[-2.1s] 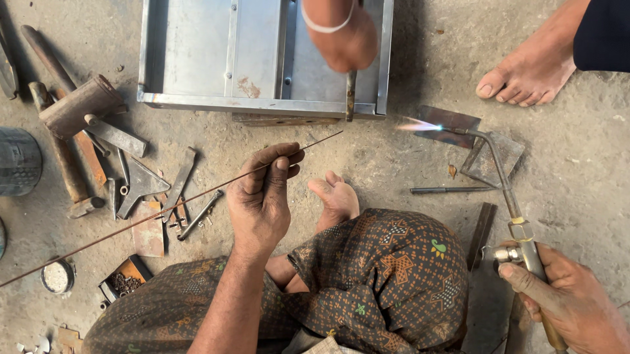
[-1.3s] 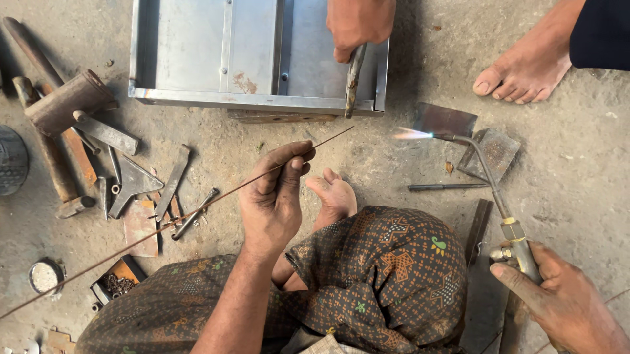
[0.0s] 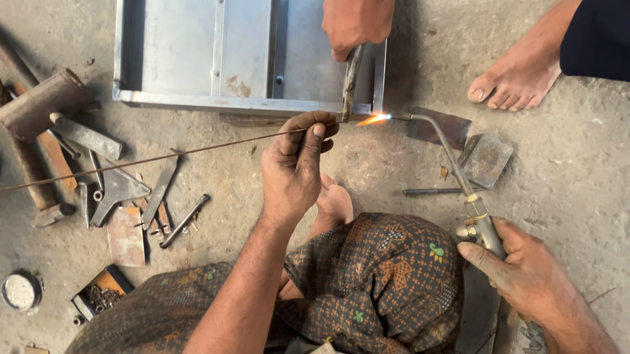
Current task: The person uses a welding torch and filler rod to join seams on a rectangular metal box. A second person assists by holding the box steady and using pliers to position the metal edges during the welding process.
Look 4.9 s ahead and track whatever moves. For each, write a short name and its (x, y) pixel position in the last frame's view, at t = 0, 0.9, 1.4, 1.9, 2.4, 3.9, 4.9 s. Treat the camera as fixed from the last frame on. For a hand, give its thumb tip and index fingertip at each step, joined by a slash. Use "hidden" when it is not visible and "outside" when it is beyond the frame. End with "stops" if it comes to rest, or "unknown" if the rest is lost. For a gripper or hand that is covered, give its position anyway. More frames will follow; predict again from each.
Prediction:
gas welding torch: (474, 205) (471, 203) (470, 202) (469, 201) (470, 202) (468, 185) (469, 186)
long thin filler rod: (179, 153) (185, 134) (190, 132) (195, 130) (198, 133) (189, 130) (190, 128)
left hand: (320, 130)/(329, 120) (319, 122)/(327, 115) (320, 121)/(329, 114) (321, 120)/(329, 112) (320, 120)/(328, 111) (311, 112)/(319, 103) (312, 111)/(323, 104)
right hand: (460, 247)/(472, 242) (457, 243)/(473, 246) (456, 242)/(468, 242) (458, 240)/(468, 241) (456, 239)/(470, 243) (459, 229)/(462, 213) (462, 229)/(464, 216)

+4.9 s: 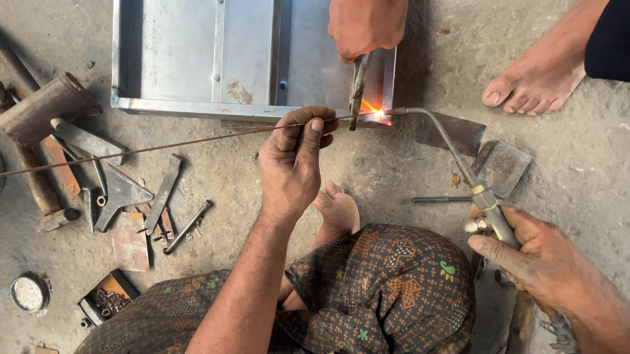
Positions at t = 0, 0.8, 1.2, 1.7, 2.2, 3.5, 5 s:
gas welding torch: (482, 197) (504, 173) (510, 167) (509, 167) (508, 168) (518, 173) (512, 179)
long thin filler rod: (187, 143) (190, 154) (191, 156) (192, 154) (193, 153) (197, 151) (199, 142)
left hand: (316, 122)/(327, 115) (320, 126)/(329, 118) (320, 128)/(328, 118) (320, 128)/(330, 118) (323, 127)/(332, 116) (315, 127)/(323, 114) (332, 126)/(337, 116)
right hand: (474, 244)/(476, 227) (508, 222)/(504, 203) (510, 214)/(511, 197) (512, 213)/(508, 195) (510, 213)/(509, 196) (523, 222)/(516, 198) (518, 223)/(514, 204)

